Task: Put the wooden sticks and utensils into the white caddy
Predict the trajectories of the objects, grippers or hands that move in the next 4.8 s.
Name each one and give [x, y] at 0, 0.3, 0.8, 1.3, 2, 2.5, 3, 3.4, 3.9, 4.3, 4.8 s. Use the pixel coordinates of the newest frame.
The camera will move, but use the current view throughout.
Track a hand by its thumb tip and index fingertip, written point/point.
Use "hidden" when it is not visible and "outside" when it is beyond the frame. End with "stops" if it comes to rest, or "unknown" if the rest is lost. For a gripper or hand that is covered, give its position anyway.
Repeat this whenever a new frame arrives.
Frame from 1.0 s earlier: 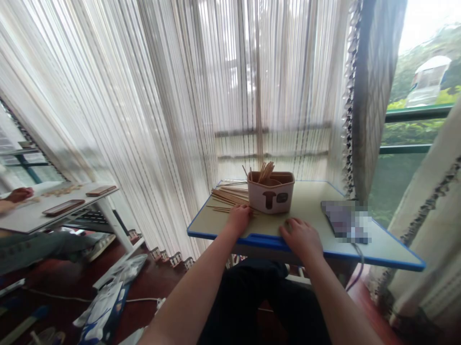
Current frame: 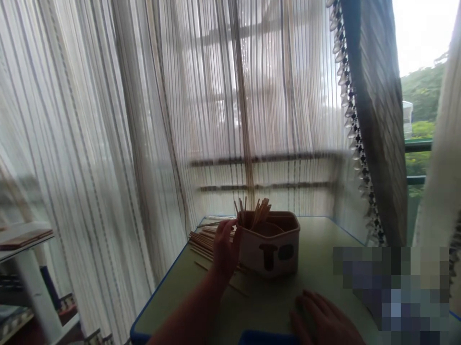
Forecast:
white caddy: [268, 245] [268, 245] [268, 245] [268, 245] [268, 245] [268, 245] [268, 245] [268, 245] [268, 245] [268, 245] [272, 254]
thin wooden stick: [222, 280] [222, 280] [213, 296] [231, 313] [248, 300] [257, 292] [254, 294] [254, 304] [268, 308] [284, 219] [253, 219]
left hand: [240, 229]/[239, 222] [228, 228]/[228, 219] [209, 228]/[208, 224] [217, 231]/[217, 227] [217, 231]/[222, 241] [219, 230]/[225, 242] [220, 230]/[225, 243] [219, 232]/[226, 242] [225, 235]/[227, 244] [232, 239]/[234, 241] [251, 252]/[247, 235]

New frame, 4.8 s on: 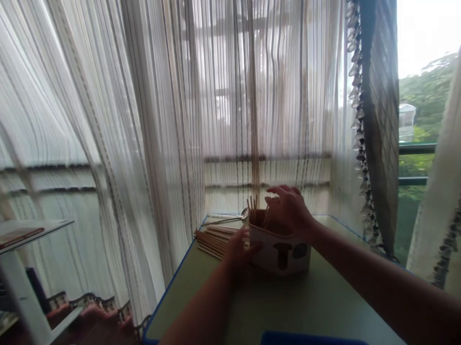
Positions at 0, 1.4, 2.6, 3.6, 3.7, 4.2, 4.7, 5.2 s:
bunch of thin wooden sticks: hidden [263, 218] [259, 218] [252, 214] stops
left hand: [259, 245]/[253, 230] [261, 245]/[254, 235] [264, 247]/[256, 236] [264, 249]/[260, 237] [259, 245]/[253, 231] [234, 276]/[238, 268] [237, 277]/[239, 273] [237, 274]/[241, 269]
right hand: [267, 196]/[266, 193] [264, 205]/[264, 207] [244, 195]/[247, 197] [321, 239]/[317, 229] [310, 239]/[307, 228] [304, 239]/[304, 230] [301, 241]/[304, 230] [300, 241]/[304, 229]

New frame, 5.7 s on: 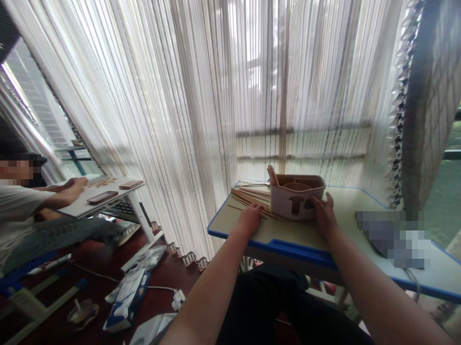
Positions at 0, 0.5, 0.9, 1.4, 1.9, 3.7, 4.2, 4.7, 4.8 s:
thin wooden stick: [244, 211] [242, 217] [257, 164] [273, 161] [272, 167] hidden hidden hidden hidden
thin wooden stick: hidden hidden hidden hidden hidden [249, 211] [256, 197] [264, 143] [268, 152]
left hand: [257, 214]/[264, 208] [258, 214]/[262, 214] [254, 165]/[255, 163] [266, 147]/[264, 147] [271, 160]/[269, 150] [251, 213]/[255, 210] [257, 197]/[260, 197] [259, 141]/[259, 142] [262, 146]/[261, 145]
right hand: [312, 197]/[327, 192] [311, 197]/[323, 191] [313, 200]/[323, 193] [328, 195]/[332, 194] [331, 197]/[327, 196] unknown

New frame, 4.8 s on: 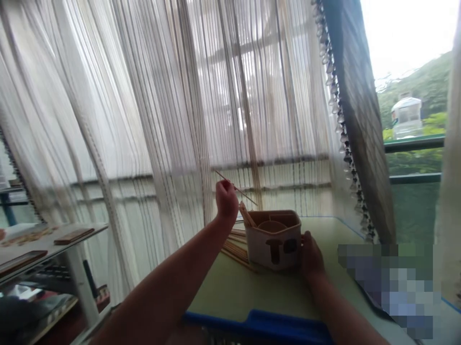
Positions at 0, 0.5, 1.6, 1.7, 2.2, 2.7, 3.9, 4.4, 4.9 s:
white caddy: [273, 241] [273, 240] [274, 239] [273, 238] [272, 241] [270, 243] [282, 259] stops
thin wooden stick: [236, 189] [244, 202] hidden hidden hidden hidden hidden hidden hidden
wooden chopstick: hidden hidden [233, 255] [232, 255] [236, 268] [238, 284] [226, 263] [230, 265] [238, 262]
left hand: [229, 183]/[228, 182] [241, 197]/[234, 179] [227, 256]/[229, 254] [227, 256]/[229, 254] [238, 275]/[238, 267] [238, 281]/[240, 275] [232, 272]/[237, 270] [234, 271]/[238, 268] [237, 266]/[245, 257]
right hand: [308, 232]/[297, 239] [309, 232]/[297, 240] [286, 236]/[290, 233] [285, 237]/[289, 234] unknown

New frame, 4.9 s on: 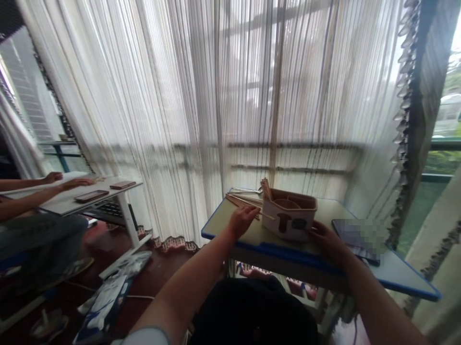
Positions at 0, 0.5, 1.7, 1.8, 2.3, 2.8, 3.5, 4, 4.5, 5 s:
white caddy: [288, 216] [291, 217] [297, 220] [295, 219] [292, 219] [292, 219] [292, 221] [294, 223] [295, 224] [289, 221]
wooden chopstick: [256, 213] [281, 203] [303, 197] [301, 188] [290, 164] [291, 165] [289, 181] [310, 196] [312, 180] [307, 186]
left hand: [255, 215]/[261, 210] [286, 208]/[293, 200] [301, 198]/[313, 191] [304, 190]/[312, 182] [301, 167]/[300, 163] [297, 171]/[297, 171] [297, 179]/[292, 180] [317, 197]/[311, 194] [319, 182]/[317, 187] [313, 191]/[313, 189]

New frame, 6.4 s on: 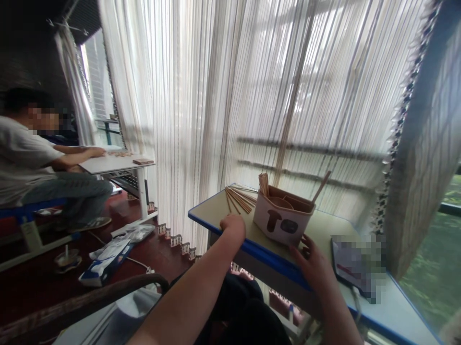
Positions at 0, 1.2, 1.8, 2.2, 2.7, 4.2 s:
wooden chopstick: [230, 207] [245, 200] [248, 191] [253, 188] [278, 150] [314, 190]
left hand: [234, 220]/[236, 220] [249, 165]/[249, 170] [251, 161]/[252, 163] [254, 187]/[255, 189] [287, 154]/[286, 155] [304, 198]/[306, 199]

